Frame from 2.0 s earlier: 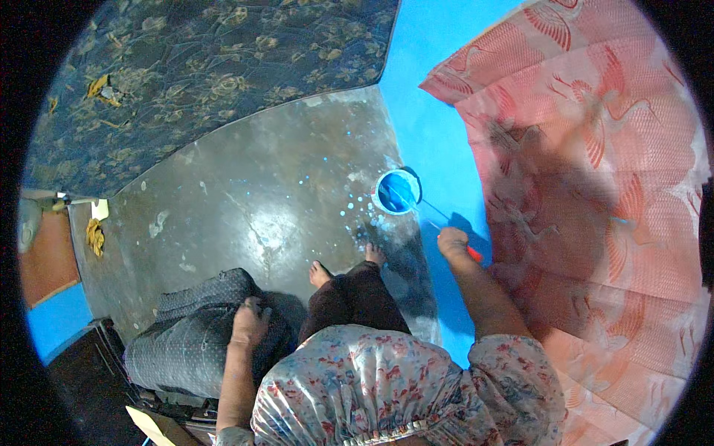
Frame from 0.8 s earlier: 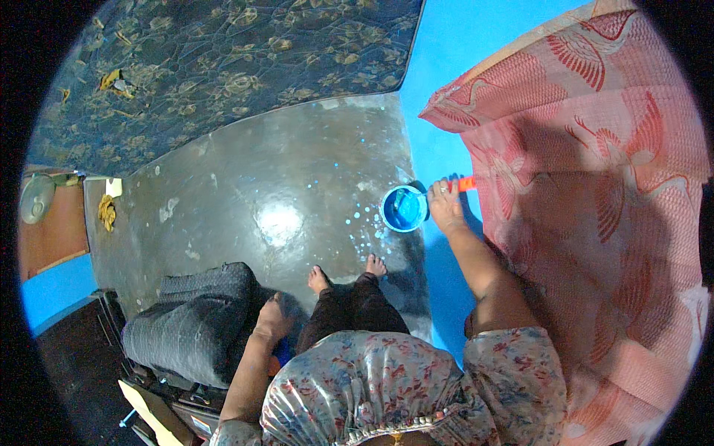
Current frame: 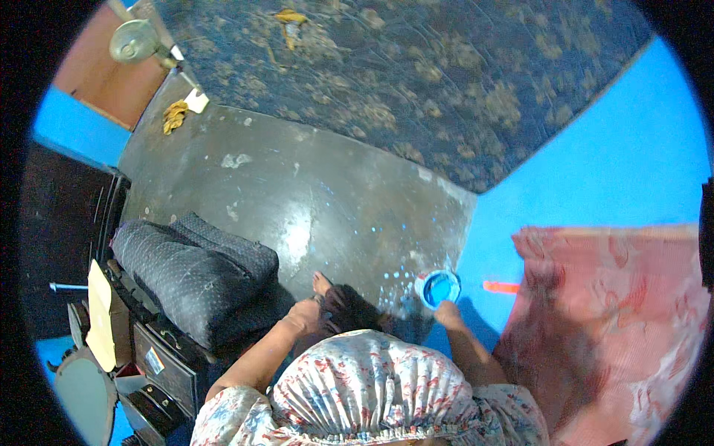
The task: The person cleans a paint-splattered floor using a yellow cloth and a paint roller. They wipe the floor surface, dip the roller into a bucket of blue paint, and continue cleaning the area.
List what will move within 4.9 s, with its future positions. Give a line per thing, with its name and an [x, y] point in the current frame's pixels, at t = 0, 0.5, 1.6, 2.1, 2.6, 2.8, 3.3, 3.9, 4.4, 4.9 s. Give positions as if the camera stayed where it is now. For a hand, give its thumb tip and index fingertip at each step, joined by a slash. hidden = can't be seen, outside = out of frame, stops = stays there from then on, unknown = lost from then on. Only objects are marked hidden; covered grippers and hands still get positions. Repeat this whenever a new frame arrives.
left hand: [321, 321]/[317, 306] [256, 239]/[251, 229] [186, 178]/[182, 181] [153, 140]/[155, 142] [122, 146]/[125, 148] [109, 153]/[113, 155] [96, 148]/[100, 149] [87, 153]/[91, 154] [89, 139]/[91, 139] [95, 118]/[97, 119]
right hand: [437, 314]/[440, 312] [432, 262]/[436, 259] [310, 122]/[316, 121] [285, 80]/[292, 77] [161, 82]/[165, 82] [155, 89]/[158, 94] [119, 99]/[125, 100] [101, 112]/[108, 109] [102, 112]/[107, 112] [107, 93]/[110, 93]

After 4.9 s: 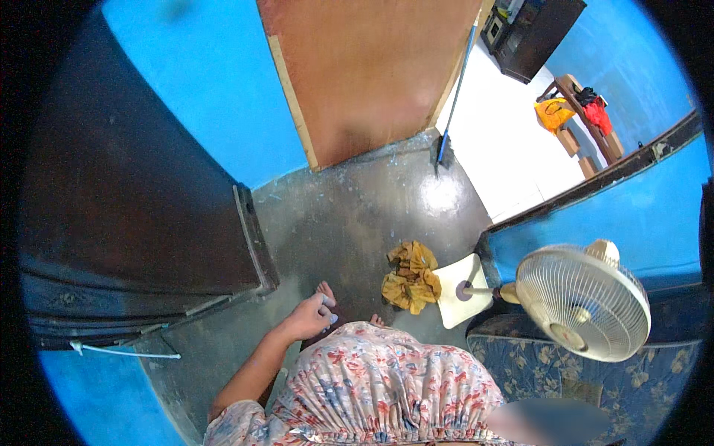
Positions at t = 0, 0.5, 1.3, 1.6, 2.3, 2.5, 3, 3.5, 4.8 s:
blue broom with white grip: [460, 84] [460, 84] [460, 84] [460, 84] [465, 80] [475, 83] [490, 102] [513, 117] [474, 251]
wooden door: [363, 69] [363, 69] outside outside outside outside outside outside [560, 19]
left hand: [335, 318]/[331, 306] [297, 173]/[296, 163] [297, 37]/[268, 33] [296, 27]/[265, 30] [293, 28]/[269, 32] [292, 27]/[267, 32] [285, 26]/[268, 25] [297, 18]/[286, 13] [525, 117]/[515, 98]
right hand: [451, 372]/[450, 373] [421, 233]/[421, 238] [462, 96]/[468, 98] [473, 70]/[484, 63] [469, 55]/[466, 54] [478, 60]/[479, 59] [495, 77]/[496, 75] [514, 74]/[519, 81] [497, 205]/[508, 204]

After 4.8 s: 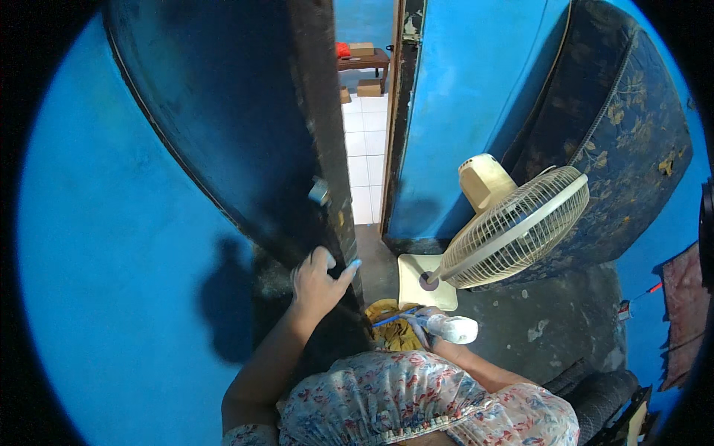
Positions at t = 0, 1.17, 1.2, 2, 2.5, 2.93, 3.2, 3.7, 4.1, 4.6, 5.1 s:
blue broom with white grip: [422, 320] [400, 272] [398, 268] [410, 173] [434, 165] [460, 155] [464, 159] [455, 167] [448, 176] stops
wooden door: [262, 134] [278, 92] [279, 91] [304, 82] [326, 76] stops
left hand: [354, 266]/[330, 266] [381, 155]/[380, 137] [379, 154]/[380, 135] [365, 146]/[371, 126] [361, 147]/[368, 130] [360, 149]/[366, 133] [361, 150]/[366, 134] [360, 150]/[365, 137] [361, 157]/[368, 140] [349, 196]/[363, 179] [320, 253]/[336, 245]
right hand: [414, 328]/[418, 319] [382, 269]/[387, 264] [379, 266]/[386, 259] [400, 169]/[409, 171] [433, 150]/[439, 154] [459, 142]/[464, 145] [463, 149]/[468, 151] [442, 163]/[459, 166] [353, 286]/[356, 289] [362, 370]/[363, 376] [354, 384]/[353, 392]

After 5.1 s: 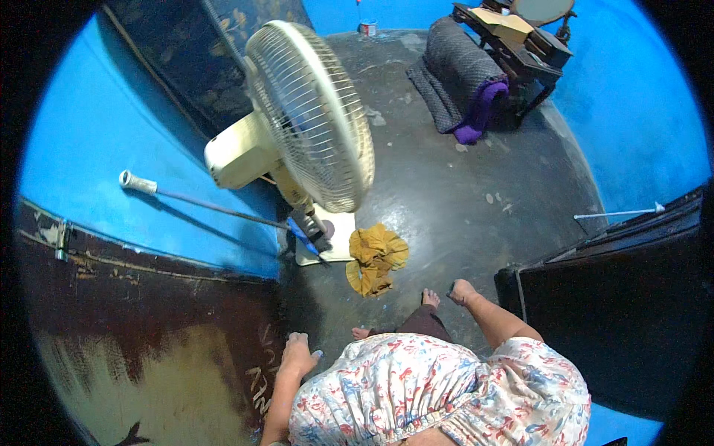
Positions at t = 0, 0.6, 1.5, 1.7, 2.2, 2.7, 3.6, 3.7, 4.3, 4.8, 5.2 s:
left hand: [317, 356]/[303, 338] [401, 309]/[387, 294] [416, 217]/[408, 213] [430, 204]/[422, 203] [457, 146]/[444, 144] [407, 102]/[395, 104] [390, 52]/[381, 54] [384, 51]/[375, 54] [359, 20]/[354, 21] [365, 13]/[359, 14] [367, 11]/[363, 13]
right hand: [443, 295]/[451, 294] [516, 287]/[521, 289] [510, 236]/[512, 240] [521, 230]/[524, 233] [521, 153]/[523, 156] [502, 144]/[505, 148] [449, 58]/[453, 62] [443, 57]/[446, 61] [433, 58]/[438, 61] [429, 43]/[431, 46] [423, 29]/[425, 31]

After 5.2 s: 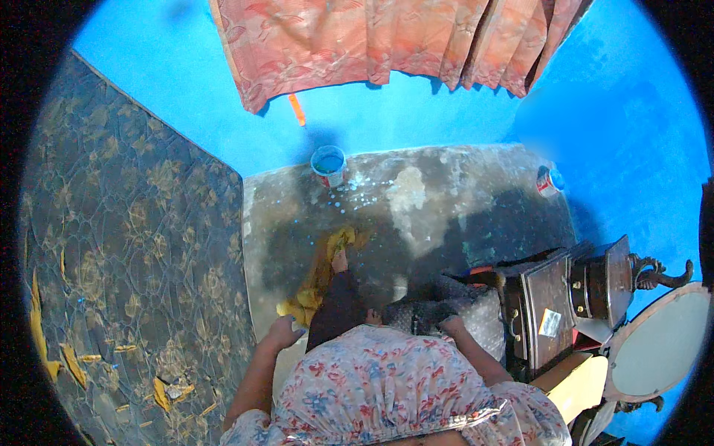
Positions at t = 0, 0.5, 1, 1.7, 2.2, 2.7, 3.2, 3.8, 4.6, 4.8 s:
yellow cloth: [320, 273] [320, 273] [320, 273] [320, 273] [320, 273] [334, 215] [338, 206] [342, 178] [311, 178] [315, 177]
left hand: [304, 331]/[295, 318] [300, 250]/[299, 241] [296, 226]/[292, 222] [313, 210]/[310, 208] [307, 184]/[304, 183] [318, 201]/[319, 198] [322, 208]/[332, 208] [335, 175]/[339, 174] [341, 190]/[341, 188] [339, 193]/[337, 196]
right hand: [438, 324]/[439, 321] [416, 308]/[419, 310] [391, 265]/[395, 272] [374, 241]/[379, 246] [345, 217]/[356, 223] [352, 219]/[353, 220] [341, 190]/[336, 191] [338, 152]/[339, 148] [338, 161]/[339, 160] [343, 166]/[345, 166]

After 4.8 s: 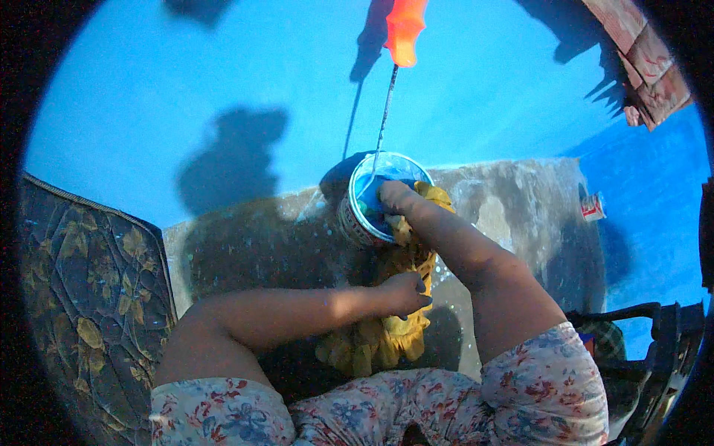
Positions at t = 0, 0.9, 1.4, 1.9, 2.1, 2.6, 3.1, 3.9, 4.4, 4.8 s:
paint roller with orange handle: [394, 76] [394, 76] [394, 76] [344, 84] [337, 85] [330, 83] [329, 82] [311, 78] [305, 79] [304, 73]
yellow cloth: [398, 290] [396, 292] [391, 272] [391, 291] [389, 292] [462, 289] [528, 347] [458, 332] [475, 294] [483, 282]
left hand: [428, 299]/[415, 303] [407, 294]/[397, 291] [352, 166]/[315, 121] [363, 144]/[336, 107] [364, 143]/[336, 107] [362, 146]/[331, 116] [368, 144]/[335, 112] [353, 141]/[329, 111] [346, 144]/[328, 119] [341, 153]/[325, 130]
right hand: [381, 202]/[382, 201] [376, 207]/[378, 203] [376, 182]/[367, 178] [369, 190]/[377, 189] [368, 192]/[373, 183] [551, 280]/[532, 254] [602, 330]/[598, 310] [361, 321]/[364, 304] [390, 266]/[396, 246] [419, 226]/[428, 209]

